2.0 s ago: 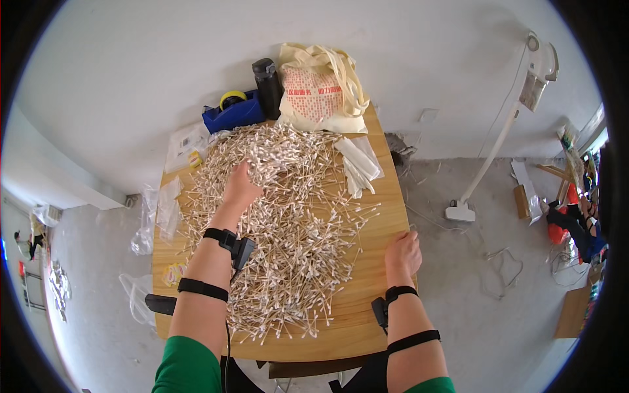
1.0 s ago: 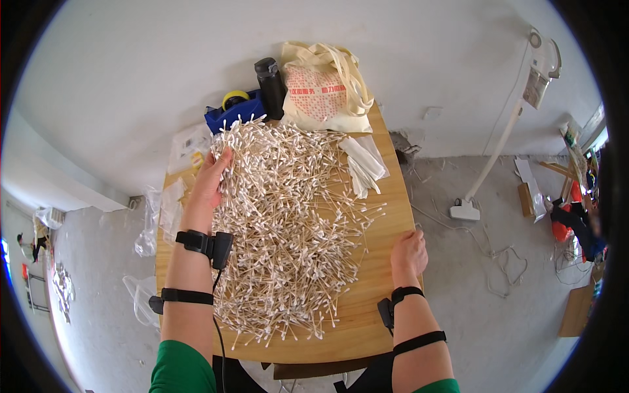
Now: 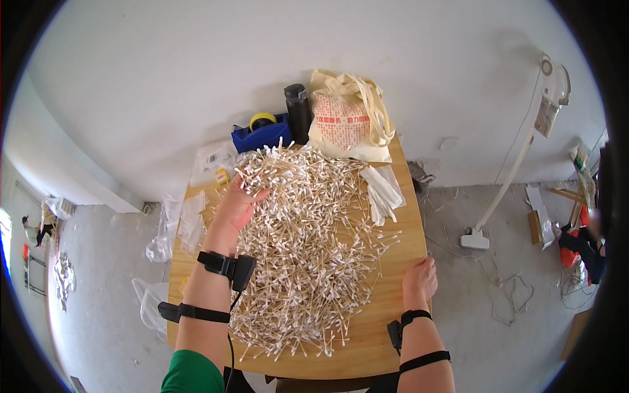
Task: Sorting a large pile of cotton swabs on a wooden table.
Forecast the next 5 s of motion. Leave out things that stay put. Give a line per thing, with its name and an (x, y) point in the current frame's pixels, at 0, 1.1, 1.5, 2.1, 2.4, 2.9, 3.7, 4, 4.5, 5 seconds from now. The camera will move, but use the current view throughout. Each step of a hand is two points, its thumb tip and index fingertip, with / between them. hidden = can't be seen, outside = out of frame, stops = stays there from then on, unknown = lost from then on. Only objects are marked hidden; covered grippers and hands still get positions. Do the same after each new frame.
handful of cotton swabs: (265, 171) (252, 188) hidden hidden hidden hidden hidden hidden hidden hidden
handful of cotton swabs: hidden hidden hidden hidden (312, 168) (290, 151) hidden hidden hidden hidden
left hand: (267, 192)/(259, 166) (258, 198)/(266, 185) (309, 185)/(308, 164) (323, 197)/(318, 161) (312, 180)/(312, 161) (288, 166)/(285, 147) (290, 180)/(288, 162) (328, 218)/(331, 183) (312, 186)/(316, 169) (282, 216)/(285, 194)

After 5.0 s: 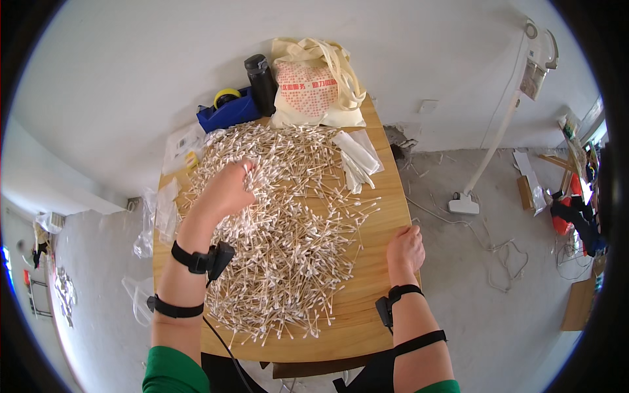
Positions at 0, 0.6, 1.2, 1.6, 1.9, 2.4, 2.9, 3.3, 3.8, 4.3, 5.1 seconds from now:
small bunch of cotton swabs: hidden hidden hidden (282, 180) (293, 183) (290, 184) (287, 185) (282, 187) (297, 181) (293, 180) (284, 186)
left hand: (247, 193)/(250, 170) (241, 283)/(258, 264) (284, 196)/(277, 190) (285, 184)/(280, 185) (296, 186)/(290, 186) (303, 206)/(293, 201) (287, 186)/(286, 190) (283, 186)/(285, 185) (297, 181)/(286, 184) (298, 185)/(289, 187) (292, 187)/(283, 193)

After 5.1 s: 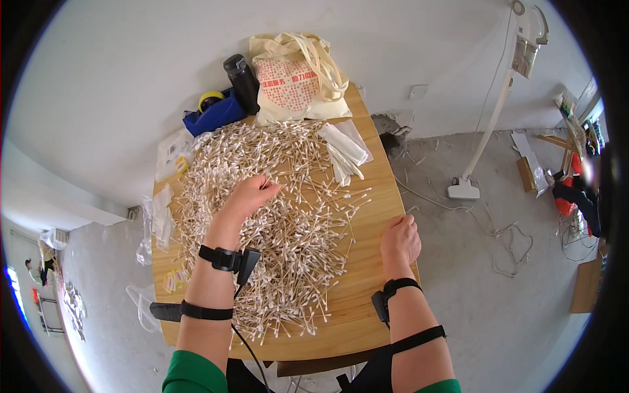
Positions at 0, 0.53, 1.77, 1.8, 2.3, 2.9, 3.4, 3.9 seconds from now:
small bunch of cotton swabs: (272, 184) (273, 172) (279, 162) (278, 162) (269, 161) (277, 169) (282, 175) (267, 203)
left hand: (281, 184)/(272, 191) (274, 169)/(275, 175) (284, 162)/(279, 168) (280, 161)/(278, 167) (270, 161)/(273, 164) (293, 181)/(282, 181) (288, 181)/(279, 183) (272, 209)/(273, 211)

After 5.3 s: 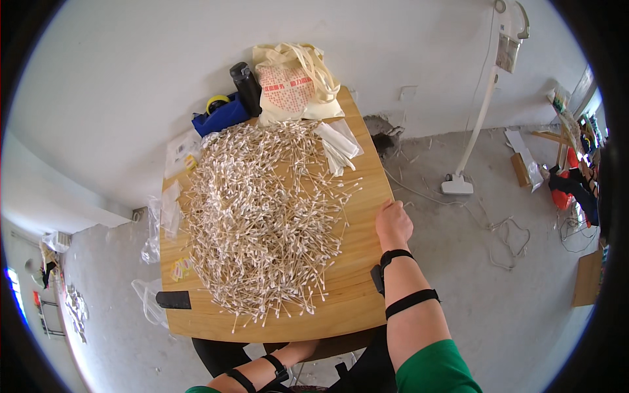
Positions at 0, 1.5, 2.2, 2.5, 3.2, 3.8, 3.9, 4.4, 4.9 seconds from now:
handful of cotton swabs: hidden hidden hidden hidden hidden hidden (313, 213) (303, 190) (261, 138)
left hand: (321, 333)/(324, 330) (265, 196)/(271, 197) (272, 177)/(272, 175) (310, 349)/(312, 351) (310, 361)/(309, 359) (310, 236)/(316, 204) (308, 233)/(314, 205) (290, 205)/(292, 186) (264, 148)/(261, 131)

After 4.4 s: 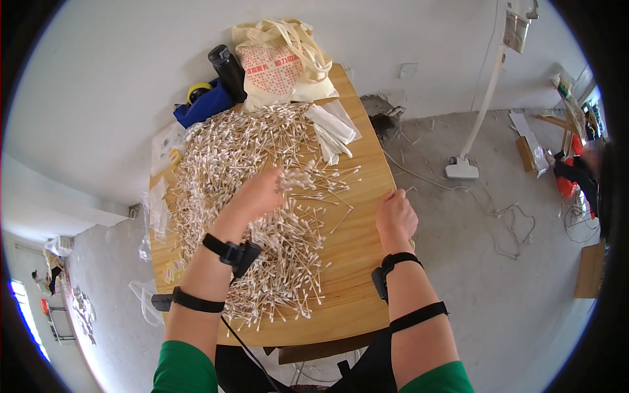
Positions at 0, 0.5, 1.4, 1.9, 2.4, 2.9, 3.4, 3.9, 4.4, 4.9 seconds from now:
handful of cotton swabs: (294, 181) (244, 126) hidden hidden hidden hidden hidden hidden hidden hidden
handful of cotton swabs: hidden hidden hidden hidden (241, 150) (227, 117) hidden hidden hidden hidden
left hand: (280, 199)/(281, 177) (248, 137)/(245, 118) (261, 204)/(260, 182) (267, 202)/(269, 170) (237, 163)/(238, 139) (228, 116)/(228, 109) (222, 116)/(218, 107) (293, 176)/(292, 161) (312, 233)/(318, 217) (322, 227)/(320, 204)

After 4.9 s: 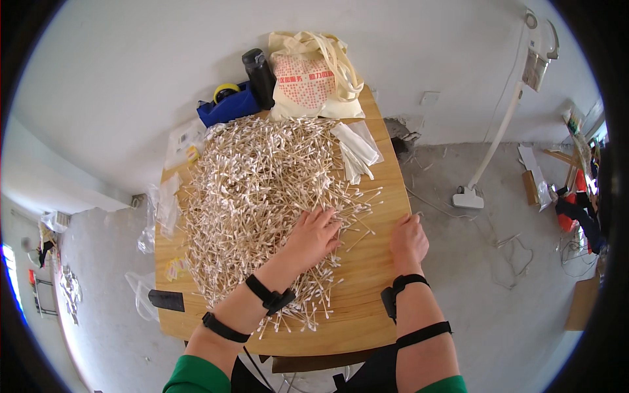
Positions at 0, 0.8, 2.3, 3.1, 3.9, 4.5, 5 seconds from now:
single cotton swab: hidden hidden (291, 194) (274, 181) (279, 178) (261, 171) hidden
left hand: (337, 243)/(338, 220) (189, 279)/(179, 269) (285, 197)/(285, 197) (280, 180)/(276, 182) (278, 178)/(279, 175) (261, 178)/(259, 165) (301, 375)/(311, 375)

